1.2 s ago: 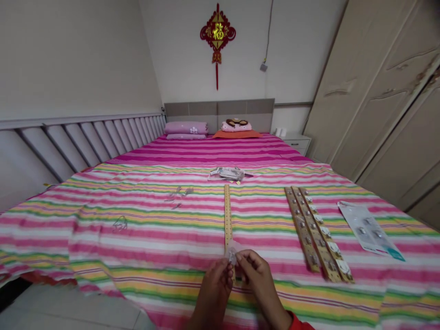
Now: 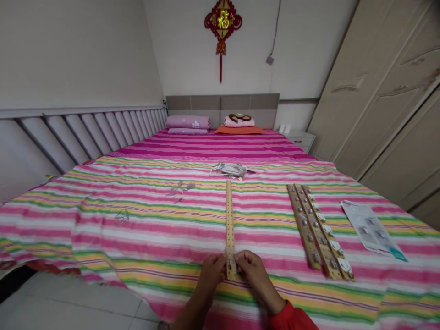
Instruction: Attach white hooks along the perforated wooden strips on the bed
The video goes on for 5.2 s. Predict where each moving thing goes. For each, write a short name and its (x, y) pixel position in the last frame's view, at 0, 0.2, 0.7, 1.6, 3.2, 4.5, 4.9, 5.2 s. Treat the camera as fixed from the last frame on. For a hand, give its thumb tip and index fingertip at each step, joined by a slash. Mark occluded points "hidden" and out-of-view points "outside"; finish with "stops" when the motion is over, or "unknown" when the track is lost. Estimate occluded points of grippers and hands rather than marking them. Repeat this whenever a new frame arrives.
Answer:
clear adhesive hook: (178, 201) (178, 201) (178, 201) (178, 201) (190, 200) (231, 225) (231, 230) (230, 231)
left hand: (230, 250)/(228, 263) (230, 249)/(227, 263) (230, 251)/(228, 263) (231, 247)/(226, 262) (188, 205)/(186, 207) (227, 223)/(228, 225) (229, 229)/(227, 229) (227, 231)/(225, 232)
right hand: (233, 254)/(237, 263) (233, 253)/(238, 263) (234, 254)/(240, 264) (230, 262)/(231, 268) (246, 239)/(242, 243) (235, 227)/(237, 233) (236, 230)/(238, 235) (235, 231)/(238, 236)

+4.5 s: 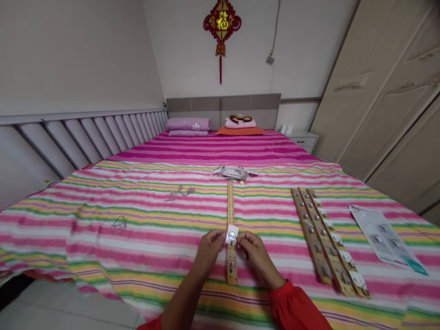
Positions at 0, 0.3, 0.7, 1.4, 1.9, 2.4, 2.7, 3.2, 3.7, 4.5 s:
clear adhesive hook: (232, 236) (232, 239) (232, 240) (232, 242) stops
left hand: (228, 233)/(229, 235) (230, 238)/(228, 238) (228, 240)/(227, 241) (228, 241)/(226, 242) (227, 242)/(225, 240) (225, 244)/(230, 237) (229, 243)/(231, 239) (176, 203)/(176, 204) (173, 204)/(175, 206) (171, 209)/(173, 206)
right hand: (237, 237)/(239, 243) (238, 240)/(240, 245) (237, 240)/(240, 246) (237, 241)/(240, 247) (237, 241)/(240, 246) (234, 242)/(230, 236) (234, 241)/(229, 237) (239, 237)/(234, 233) unknown

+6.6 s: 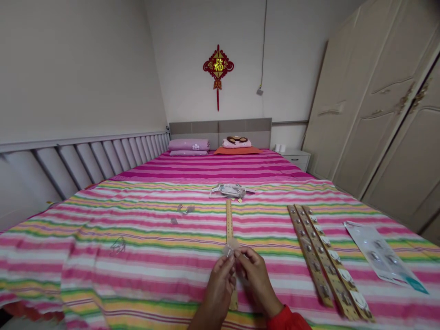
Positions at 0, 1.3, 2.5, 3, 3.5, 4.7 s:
clear adhesive hook: (174, 221) (174, 221) (174, 221) (173, 220) (182, 220) (228, 231)
left hand: (235, 257)/(232, 256) (228, 243)/(227, 243) (226, 241)/(226, 238) (172, 228)/(173, 224) (183, 220)/(181, 222) (225, 242)/(224, 235)
right hand: (235, 251)/(236, 255) (234, 240)/(237, 247) (235, 240)/(238, 248) (236, 239)/(238, 247) (237, 239)/(239, 247) (234, 239)/(233, 241)

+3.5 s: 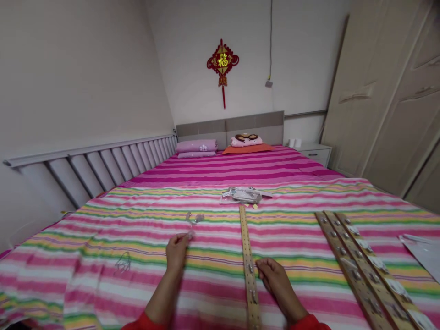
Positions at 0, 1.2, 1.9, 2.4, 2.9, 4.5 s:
clear adhesive hook: (190, 236) (245, 253) (256, 257) (249, 246) stops
left hand: (191, 234)/(190, 236) (242, 263)/(240, 255) (250, 268)/(246, 263) (248, 246)/(244, 247) (245, 244)/(243, 246) (231, 237)/(231, 242)
right hand: (256, 259)/(260, 268) (254, 265)/(253, 265) (262, 256)/(261, 264) (254, 243)/(257, 251) unknown

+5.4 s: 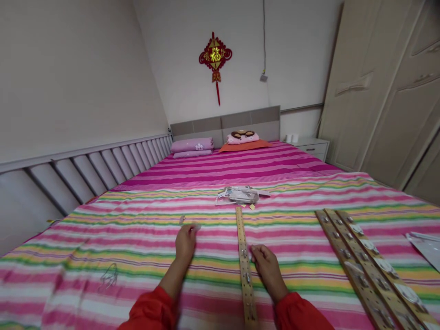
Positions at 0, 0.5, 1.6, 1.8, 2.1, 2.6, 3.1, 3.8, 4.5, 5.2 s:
clear adhesive hook: (195, 228) (205, 264) (228, 303) (234, 308) (241, 289) (242, 287) (240, 292) (245, 276) (241, 234) (242, 235)
left hand: (194, 228)/(197, 226) (208, 264)/(203, 259) (232, 299)/(225, 292) (238, 301)/(234, 299) (235, 293)/(231, 295) (235, 288)/(236, 290) (230, 292)/(236, 288) (233, 268)/(234, 263) (238, 232)/(238, 231) (238, 231)/(238, 231)
right hand: (251, 244)/(254, 256) (252, 246)/(255, 257) (239, 302)/(234, 300) (242, 300)/(239, 303) (248, 284)/(251, 292) (250, 281)/(248, 284) (248, 291)/(249, 264) (250, 276)/(254, 284) (244, 232)/(249, 236) (245, 231)/(248, 235)

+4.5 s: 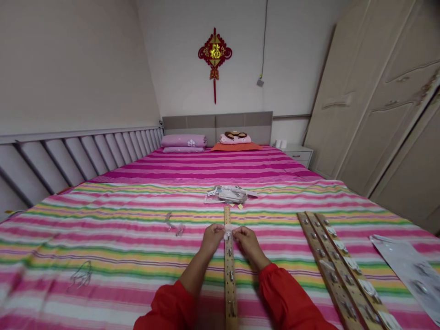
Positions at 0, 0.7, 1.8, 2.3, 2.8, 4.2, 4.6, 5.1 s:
clear adhesive hook: (228, 233) (229, 233) (229, 236) (229, 248) stops
clear adhesive hook: (180, 230) (180, 230) (180, 230) (180, 230) (180, 231) (225, 261) (227, 262) (231, 255)
left hand: (226, 230)/(225, 230) (225, 229)/(225, 230) (224, 232)/(227, 240) (217, 242)/(218, 247) (182, 229)/(179, 233) (213, 274)/(220, 272) (222, 278)/(229, 278) (225, 251)/(224, 251)
right hand: (232, 230)/(235, 235) (232, 229)/(235, 234) (233, 229)/(234, 240) (234, 240)/(237, 253) (238, 239)/(235, 248) (230, 271)/(228, 280) (232, 268)/(231, 279) (235, 254)/(238, 263)

